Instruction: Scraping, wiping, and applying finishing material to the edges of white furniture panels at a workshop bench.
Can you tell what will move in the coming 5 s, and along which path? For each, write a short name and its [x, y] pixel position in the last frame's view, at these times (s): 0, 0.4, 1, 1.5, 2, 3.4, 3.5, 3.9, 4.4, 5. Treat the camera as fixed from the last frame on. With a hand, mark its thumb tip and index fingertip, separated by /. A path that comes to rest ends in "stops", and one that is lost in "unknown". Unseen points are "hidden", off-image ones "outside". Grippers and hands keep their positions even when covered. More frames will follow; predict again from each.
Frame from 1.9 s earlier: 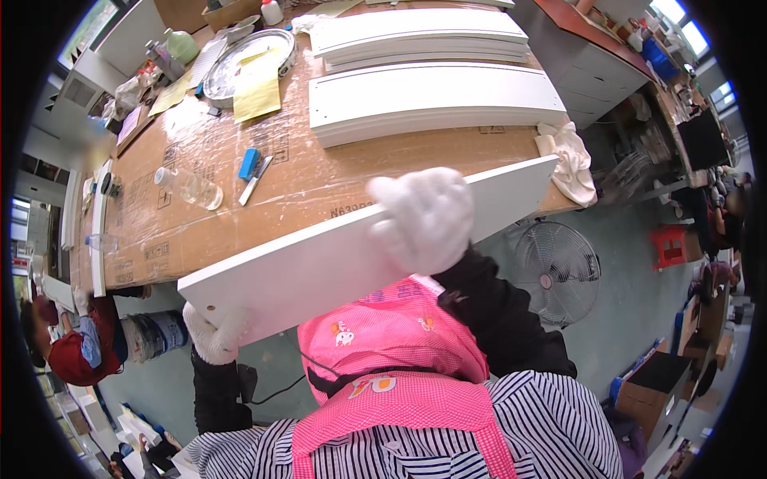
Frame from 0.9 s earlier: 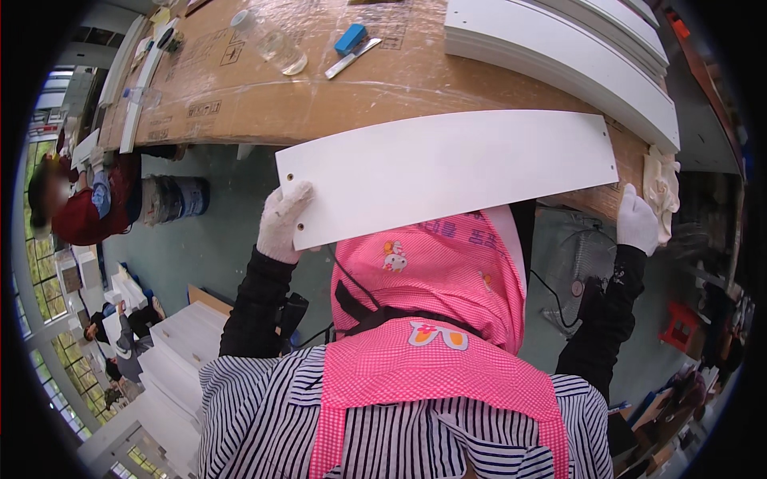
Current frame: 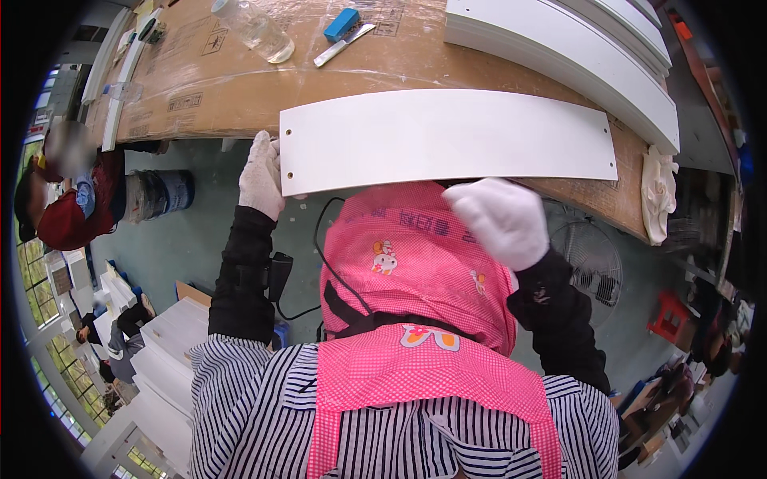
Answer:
white furniture panel: [449, 135] [453, 121] [453, 121] [453, 121] [453, 121] [453, 121] [453, 121] [453, 121] [467, 118] [503, 119]
clear plastic bottle: [256, 31] [256, 31] [264, 14] [395, 115] [362, 108] [280, 66] [242, 45] [227, 46] stops
cream wiping cloth: [658, 192] [658, 192] [641, 169] [640, 168] [641, 167] [640, 169] [641, 169] [636, 169] [645, 166] [652, 194]
left hand: [256, 134]/[295, 139] [222, 120]/[240, 120] [293, 36]/[278, 13] [349, 127]/[379, 94] [316, 114]/[347, 87] [276, 100]/[262, 63] [260, 69]/[236, 47] [243, 59]/[222, 57] [311, 138]/[317, 161] [331, 70]/[323, 69]
right hand: [486, 210]/[479, 201] [652, 171]/[665, 172] [627, 176]/[643, 169] [627, 173]/[642, 168] [627, 174]/[641, 168] [627, 172]/[641, 168] [629, 171]/[644, 168] [628, 173]/[639, 172] [639, 166]/[650, 159] [513, 190]/[512, 165]

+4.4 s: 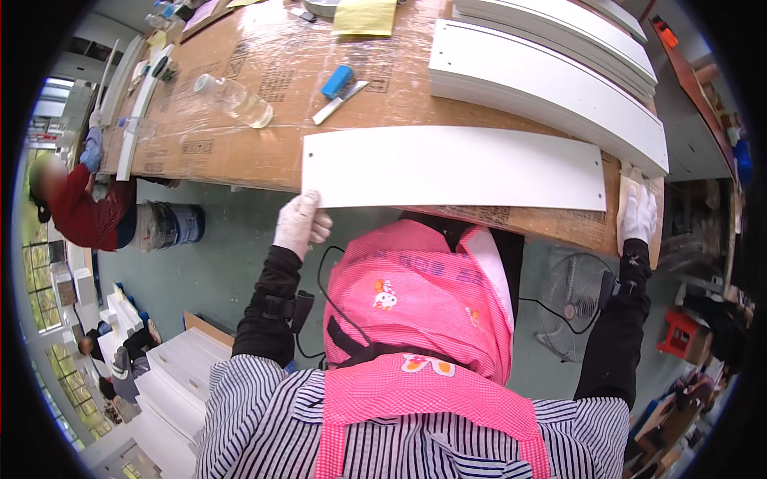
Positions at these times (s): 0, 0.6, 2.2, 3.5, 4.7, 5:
white furniture panel: [455, 166] [479, 172] [500, 263] [502, 272] [502, 253] [498, 250]
flat metal scraper blade: [340, 102] [348, 106] [543, 283] [536, 283] [508, 271] [552, 256]
cream wiping cloth: [635, 192] [642, 218] stops
left hand: [313, 189]/[319, 209] [328, 127]/[322, 125] [383, 296]/[394, 282] [394, 325]/[407, 299] [387, 292]/[399, 279] [385, 287]/[398, 273]
right hand: [629, 193]/[641, 184] [490, 238]/[489, 215] [534, 289]/[549, 272] [525, 291]/[541, 274] [513, 278]/[524, 262] [547, 269]/[559, 254]

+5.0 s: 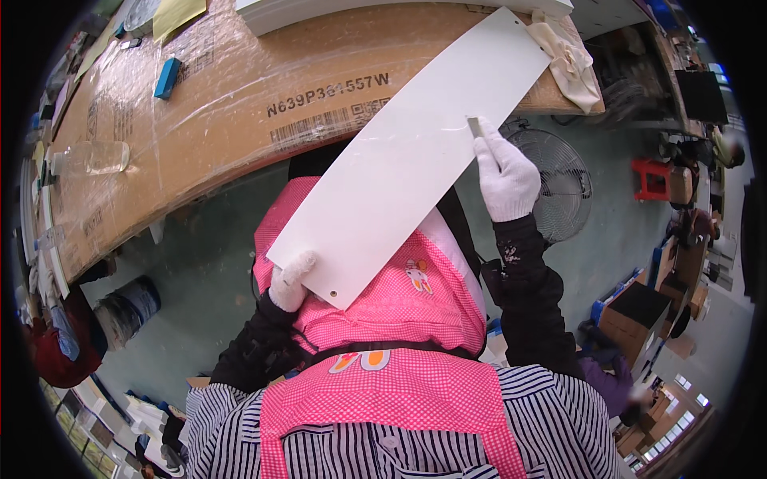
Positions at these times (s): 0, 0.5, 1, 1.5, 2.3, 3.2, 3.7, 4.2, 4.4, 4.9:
white furniture panel: [407, 153] [410, 154] [414, 160] [417, 159] [414, 146] [413, 135] [409, 134] [416, 133] [415, 134] [421, 152]
flat metal scraper blade: [478, 134] [456, 162] [412, 178] [427, 180] [458, 166] [445, 161] [461, 155] [434, 157] [415, 162] [418, 172]
left hand: [308, 256]/[318, 234] [314, 259]/[328, 246] [323, 272]/[338, 258] [320, 270]/[337, 256] [311, 272]/[326, 255] [301, 264]/[310, 246] [302, 266]/[313, 249] [303, 266]/[315, 247] [303, 266]/[318, 245] [321, 274]/[333, 247]
right hand: [479, 149]/[485, 127] [457, 174]/[463, 148] [421, 198]/[414, 164] [431, 195]/[433, 165] [461, 187]/[469, 150] [447, 180]/[456, 147] [449, 181]/[460, 143] [434, 183]/[445, 148] [419, 191]/[425, 156] [423, 187]/[426, 157]

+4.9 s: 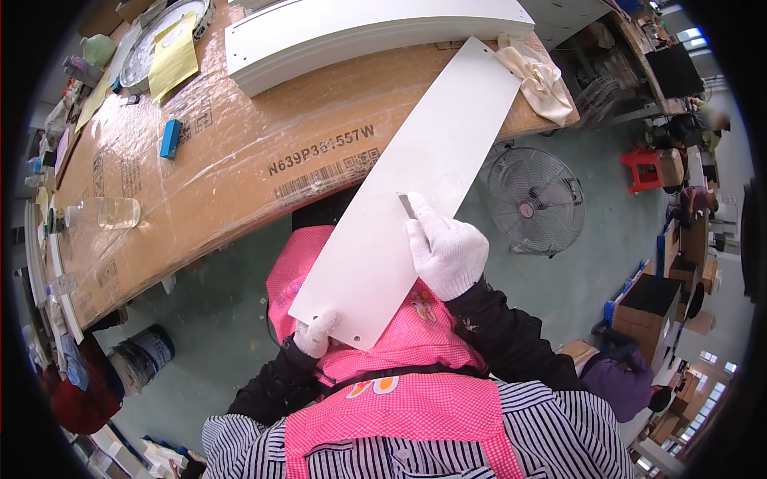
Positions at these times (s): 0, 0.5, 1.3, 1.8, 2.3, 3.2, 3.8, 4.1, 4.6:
flat metal scraper blade: [410, 212] [446, 203] [464, 190] [467, 192] [436, 219] [402, 226] [407, 221] [481, 170] [463, 170]
right hand: [415, 225]/[415, 198] [438, 219]/[436, 188] [468, 200]/[468, 175] [461, 209]/[460, 180] [442, 229]/[437, 201] [419, 232]/[415, 202] [409, 238]/[402, 208] [480, 183]/[479, 162] [461, 189]/[455, 166]

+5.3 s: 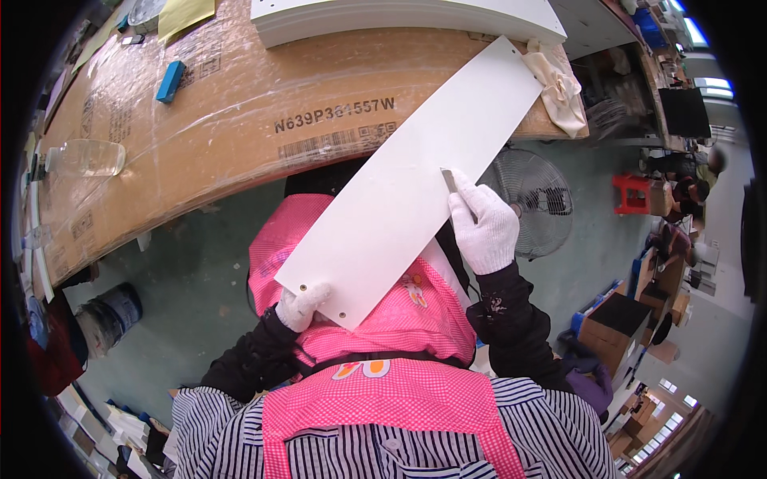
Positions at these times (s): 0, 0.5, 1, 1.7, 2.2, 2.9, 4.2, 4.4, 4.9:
flat metal scraper blade: [452, 186] [436, 187] [423, 198] [409, 205] [452, 196] [415, 203] [438, 201] [407, 209] [430, 199]
right hand: [445, 202]/[443, 176] [450, 192]/[452, 165] [426, 222]/[424, 194] [426, 212]/[426, 183] [434, 209]/[434, 182] [415, 218]/[414, 190] [429, 212]/[433, 181] [424, 215]/[425, 186] [430, 211]/[429, 184]

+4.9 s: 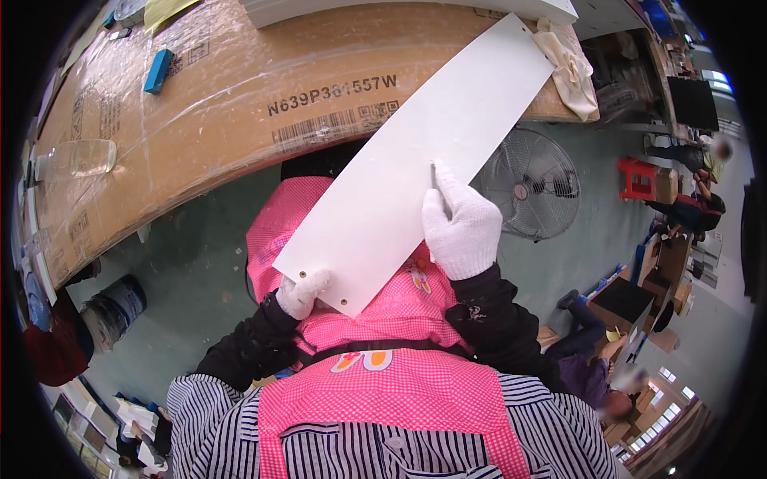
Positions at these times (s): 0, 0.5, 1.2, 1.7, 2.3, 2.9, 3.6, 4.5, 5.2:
white furniture panel: [415, 159] [415, 159] [414, 160] [414, 158] [415, 158] [415, 160] [417, 150] [384, 125] [380, 104]
flat metal scraper blade: [435, 182] [449, 182] [442, 188] [459, 184] [482, 143] [416, 180] [279, 15] stops
cream wiping cloth: [568, 68] [568, 68] [568, 68] [568, 68] [568, 68] [568, 68] [562, 67] [252, 246] [298, 143]
left hand: [325, 276]/[334, 245] [324, 276]/[334, 247] [324, 274]/[335, 250] [323, 274]/[335, 251] [323, 275]/[333, 248] [325, 274]/[335, 249] [301, 270]/[303, 231] [153, 228]/[193, 190] [182, 186]/[220, 151]
right hand: [435, 195]/[435, 167] [436, 200]/[436, 174] [438, 202]/[437, 175] [444, 196]/[445, 171] [482, 159]/[483, 133] [437, 185]/[430, 154] [564, 63]/[564, 64] [230, 320]/[214, 300] [282, 177]/[282, 164]

